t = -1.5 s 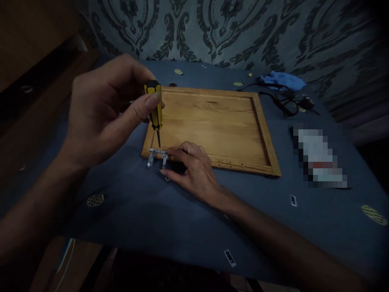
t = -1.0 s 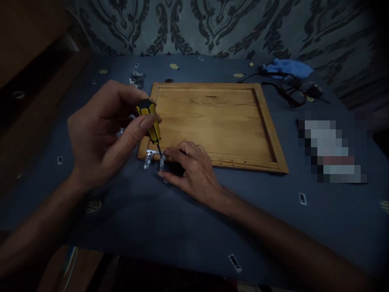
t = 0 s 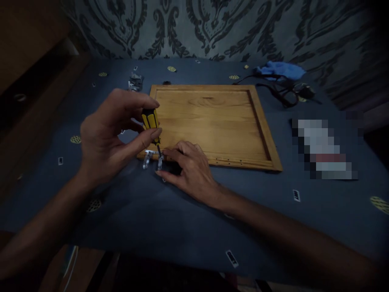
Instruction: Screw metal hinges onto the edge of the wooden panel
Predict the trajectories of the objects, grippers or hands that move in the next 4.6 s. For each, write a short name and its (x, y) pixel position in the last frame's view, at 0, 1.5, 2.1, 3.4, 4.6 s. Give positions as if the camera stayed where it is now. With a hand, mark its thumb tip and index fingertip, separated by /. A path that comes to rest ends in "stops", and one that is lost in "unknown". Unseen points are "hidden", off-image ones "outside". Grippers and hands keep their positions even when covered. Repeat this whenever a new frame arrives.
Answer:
yellow and black screwdriver: (153, 129) (149, 129) (138, 125) (147, 132) (153, 144)
left hand: (165, 140)/(164, 99) (160, 128)/(160, 95) (144, 118)/(133, 85) (151, 133)/(140, 103) (85, 16)/(114, 124)

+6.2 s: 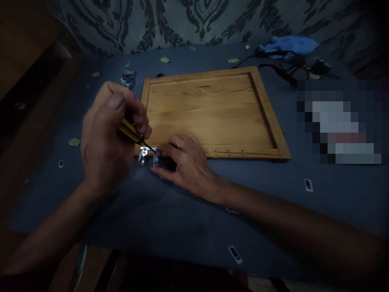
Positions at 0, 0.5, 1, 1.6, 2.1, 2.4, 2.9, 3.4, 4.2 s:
yellow and black screwdriver: (132, 132) (114, 122) (107, 120) (151, 150) (145, 146) stops
left hand: (127, 90)/(138, 110) (153, 78)/(133, 119) (129, 41)/(124, 123) unknown

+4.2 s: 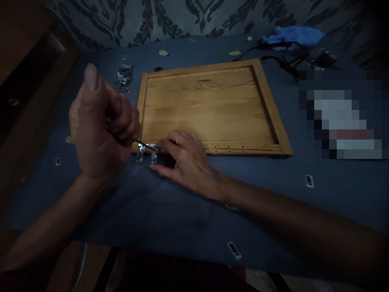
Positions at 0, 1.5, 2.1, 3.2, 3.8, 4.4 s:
yellow and black screwdriver: (138, 141) (147, 146) (149, 141) (131, 116) (135, 115) (133, 113)

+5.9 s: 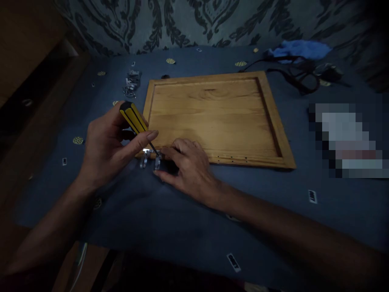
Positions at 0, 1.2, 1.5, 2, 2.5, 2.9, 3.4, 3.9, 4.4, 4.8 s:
yellow and black screwdriver: (139, 127) (141, 132) (126, 122) (135, 127) (140, 131) (138, 131) (137, 131) (129, 123) (134, 127) (136, 128)
left hand: (157, 132)/(145, 129) (158, 140)/(155, 130) (152, 130)/(143, 118) (158, 136)/(147, 128) (157, 137)/(147, 133) (155, 135)/(148, 131) (155, 137)/(149, 131) (151, 130)/(137, 125) (156, 134)/(141, 133) (156, 136)/(145, 133)

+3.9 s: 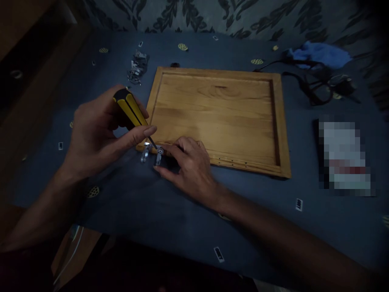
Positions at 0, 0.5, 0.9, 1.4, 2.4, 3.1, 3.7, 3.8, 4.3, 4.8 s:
yellow and black screwdriver: (137, 117) (142, 121) (144, 123) (145, 125) (137, 120) (144, 126) (146, 128) (145, 128) (145, 128) (139, 123)
left hand: (160, 127)/(145, 120) (164, 132)/(148, 128) (164, 133)/(152, 129) (163, 137)/(156, 128) (156, 134)/(151, 123) (163, 141)/(154, 130) (163, 138)/(154, 131) (164, 138)/(153, 131) (164, 138)/(155, 132) (160, 135)/(150, 130)

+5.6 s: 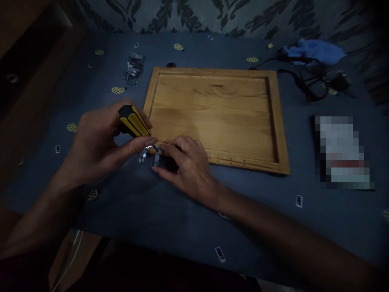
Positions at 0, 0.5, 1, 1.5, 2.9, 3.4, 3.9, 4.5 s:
yellow and black screwdriver: (139, 126) (140, 123) (140, 127) (140, 126) (144, 126) (141, 126) (131, 117) (137, 121)
left hand: (158, 137)/(150, 132) (159, 139)/(146, 120) (153, 140)/(155, 128) (162, 140)/(154, 126) (158, 138)/(155, 120) (156, 141)/(158, 116) (156, 130)/(144, 112) (158, 135)/(155, 119)

